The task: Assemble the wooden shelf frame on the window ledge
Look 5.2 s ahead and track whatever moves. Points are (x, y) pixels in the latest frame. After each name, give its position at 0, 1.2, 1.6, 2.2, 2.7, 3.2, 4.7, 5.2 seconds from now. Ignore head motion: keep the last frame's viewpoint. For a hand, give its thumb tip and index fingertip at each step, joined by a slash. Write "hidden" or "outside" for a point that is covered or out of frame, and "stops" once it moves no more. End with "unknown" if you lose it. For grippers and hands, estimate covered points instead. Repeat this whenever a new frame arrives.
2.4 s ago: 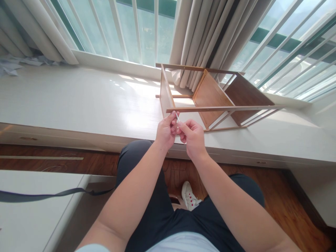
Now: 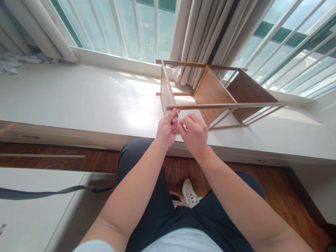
right hand: (181, 120)/(183, 130) (179, 119)/(180, 126) (180, 117)/(182, 127) (179, 120)/(183, 126) (179, 122)/(184, 127) (177, 121)/(182, 127) (181, 112)/(180, 125) (179, 117)/(186, 124)

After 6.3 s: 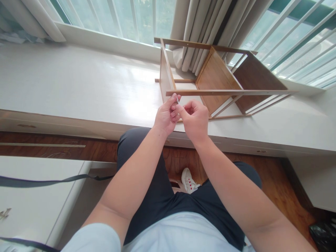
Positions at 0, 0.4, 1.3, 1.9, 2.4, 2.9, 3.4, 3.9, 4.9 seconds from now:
right hand: (177, 105)/(184, 114) (176, 103)/(178, 111) (178, 104)/(186, 114) (178, 105)/(185, 114) (180, 100)/(182, 112) (181, 99)/(178, 111) (179, 102)/(187, 114) (179, 107)/(185, 114) (176, 106)/(184, 113)

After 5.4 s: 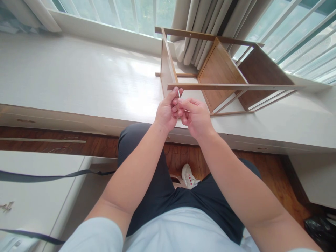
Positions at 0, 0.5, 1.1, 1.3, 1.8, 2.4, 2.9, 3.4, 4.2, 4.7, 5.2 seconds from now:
right hand: (177, 97)/(182, 108) (182, 93)/(178, 105) (179, 98)/(186, 110) (178, 100)/(186, 109) (177, 104)/(184, 111) (182, 101)/(186, 108) (182, 101)/(187, 108) (182, 101)/(186, 107) (181, 101)/(186, 108) (183, 99)/(189, 107) (181, 100)/(187, 107)

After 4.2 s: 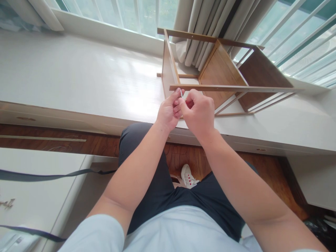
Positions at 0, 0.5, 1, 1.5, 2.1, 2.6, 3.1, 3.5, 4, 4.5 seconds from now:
right hand: (182, 101)/(188, 108) (184, 100)/(191, 107) (183, 100)/(188, 107) (183, 98)/(190, 106) (181, 98)/(188, 108) (181, 93)/(181, 105) (182, 93)/(185, 108) (179, 95)/(187, 110) (181, 97)/(190, 109) (179, 102)/(187, 111)

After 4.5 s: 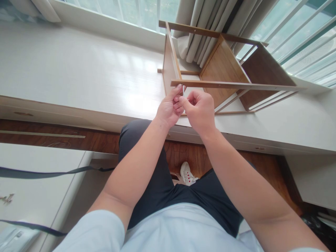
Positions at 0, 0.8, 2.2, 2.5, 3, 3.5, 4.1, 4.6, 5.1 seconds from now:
right hand: (180, 98)/(189, 108) (180, 99)/(189, 105) (182, 97)/(191, 105) (179, 95)/(187, 106) (182, 88)/(179, 101) (183, 89)/(186, 104) (182, 96)/(190, 106) stops

